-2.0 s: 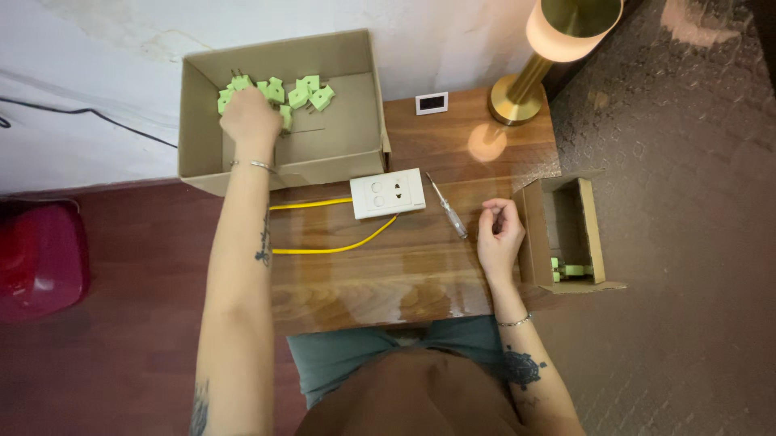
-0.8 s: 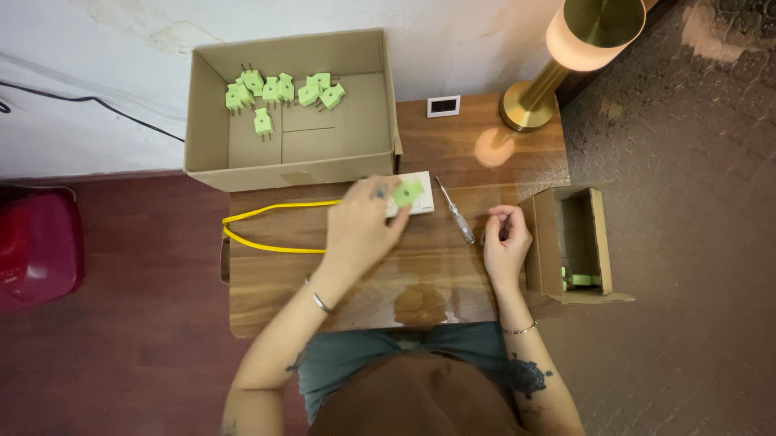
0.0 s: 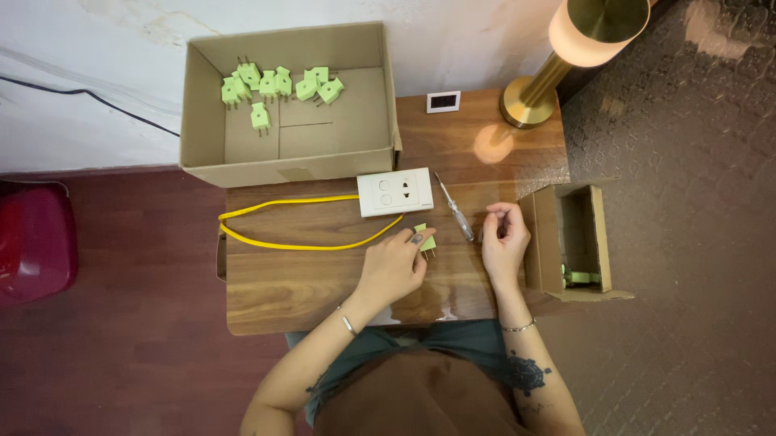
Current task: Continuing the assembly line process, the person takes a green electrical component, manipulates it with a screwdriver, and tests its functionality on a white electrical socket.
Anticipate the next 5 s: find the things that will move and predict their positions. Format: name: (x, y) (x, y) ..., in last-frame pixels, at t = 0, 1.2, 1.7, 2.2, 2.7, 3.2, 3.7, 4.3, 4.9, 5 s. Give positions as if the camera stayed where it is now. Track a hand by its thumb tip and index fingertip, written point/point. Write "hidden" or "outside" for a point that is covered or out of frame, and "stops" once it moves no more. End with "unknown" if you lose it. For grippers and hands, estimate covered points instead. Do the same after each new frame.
clear-handled tester screwdriver: (456, 210) (456, 210) (459, 207) (473, 221) (453, 225) (448, 224) (445, 224) (443, 223) (446, 227) (451, 230)
left hand: (421, 258)/(431, 235) (434, 247)/(424, 230) stops
right hand: (493, 215)/(490, 211) (467, 218)/(469, 212) (463, 220)/(471, 218) (466, 218)/(476, 217) (438, 220)/(454, 217) (432, 220)/(443, 217) (427, 222)/(440, 219) (426, 223)/(436, 220) (435, 230)/(431, 228) (446, 232)/(439, 229)

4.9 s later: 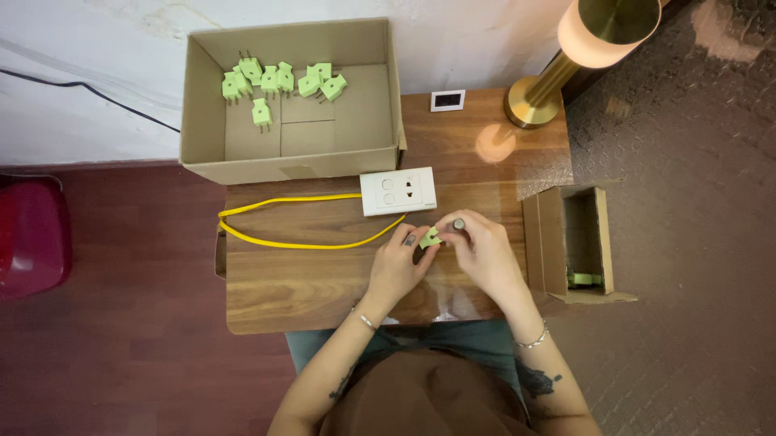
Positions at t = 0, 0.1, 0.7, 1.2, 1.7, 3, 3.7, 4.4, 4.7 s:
right hand: (440, 231)/(436, 229) (450, 233)/(444, 230) (440, 230)/(455, 223) (452, 225)/(436, 218) (438, 228)/(442, 217) (429, 244)/(433, 232) (428, 242)/(436, 229) (426, 240)/(430, 224) (444, 228)/(428, 219)

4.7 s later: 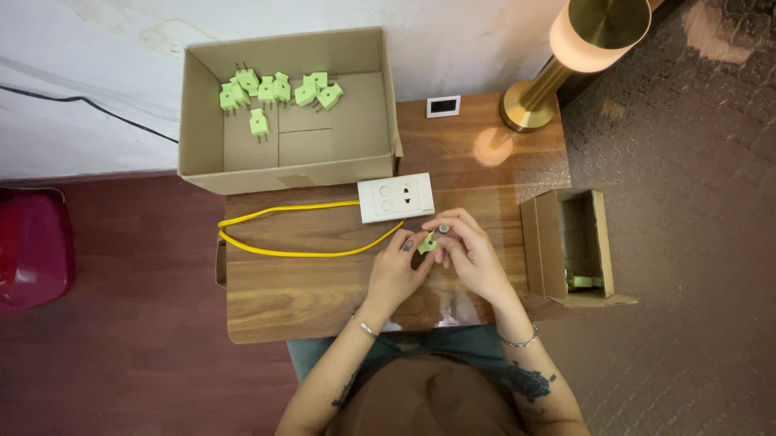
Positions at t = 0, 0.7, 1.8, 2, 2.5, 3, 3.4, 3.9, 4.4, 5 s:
right hand: (442, 233)/(426, 225) (438, 235)/(429, 229) (429, 244)/(431, 223) (431, 238)/(434, 228) (433, 242)/(432, 220) (442, 232)/(424, 219) (428, 244)/(435, 231) (434, 237)/(422, 220) (425, 245)/(432, 232) (435, 240)/(426, 218)

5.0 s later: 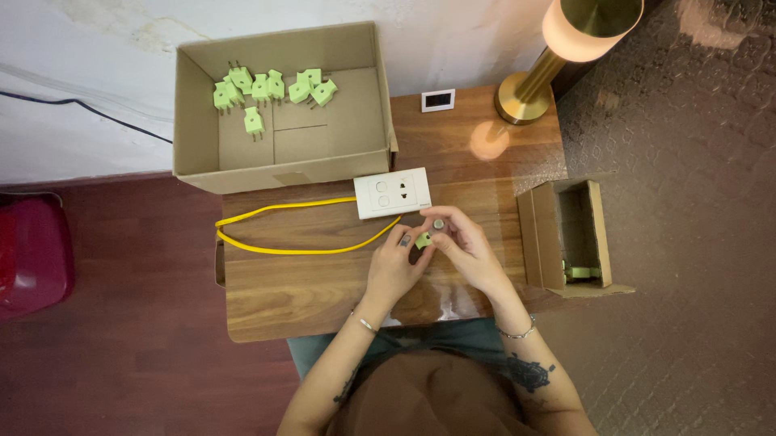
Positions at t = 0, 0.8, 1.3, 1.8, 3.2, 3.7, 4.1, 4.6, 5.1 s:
clear-handled tester screwdriver: (435, 228) (435, 229) (441, 226) (479, 201) (467, 197) stops
left hand: (431, 251)/(426, 232) (430, 249)/(424, 231) (431, 249)/(425, 233) (433, 248)/(424, 231) (429, 258)/(428, 238) (428, 265)/(426, 246) (426, 257)/(424, 238) (423, 265)/(426, 241) (425, 265)/(426, 240)
right hand: (431, 234)/(423, 212) (425, 239)/(428, 216) (429, 232)/(431, 220) (478, 206)/(491, 208) (455, 233)/(445, 229) (454, 234)/(447, 230) (445, 242)/(440, 232) (434, 261)/(432, 239) (435, 262)/(432, 240)

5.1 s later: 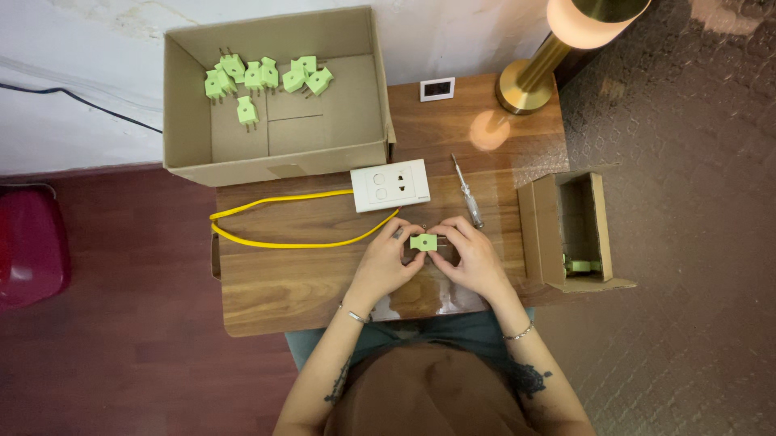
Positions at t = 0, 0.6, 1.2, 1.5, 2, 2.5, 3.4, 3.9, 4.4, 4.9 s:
green plug cover: hidden (435, 227) (437, 216) (433, 222) (434, 220) (441, 212) stops
right hand: (433, 255)/(430, 233) (441, 240)/(442, 219) (447, 226)/(446, 212) (446, 229)/(436, 222) (444, 228)/(437, 220) (452, 223)/(444, 216) (449, 238)/(445, 236) (450, 234)/(448, 232) (453, 228)/(452, 224) (447, 246)/(445, 240)

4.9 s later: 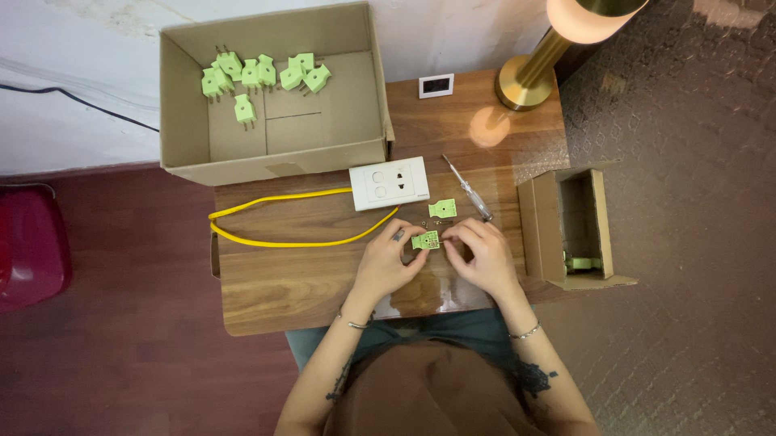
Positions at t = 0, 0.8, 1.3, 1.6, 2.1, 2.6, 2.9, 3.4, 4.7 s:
metal plug prong: (441, 242) (443, 229) stops
left hand: (424, 254)/(423, 233) (424, 255)/(424, 234) (423, 257)/(425, 236) (423, 259)/(424, 235) (387, 226)/(390, 216) (391, 230)/(391, 227) (399, 248)/(401, 248) (401, 248)/(408, 249) (405, 248)/(405, 247)

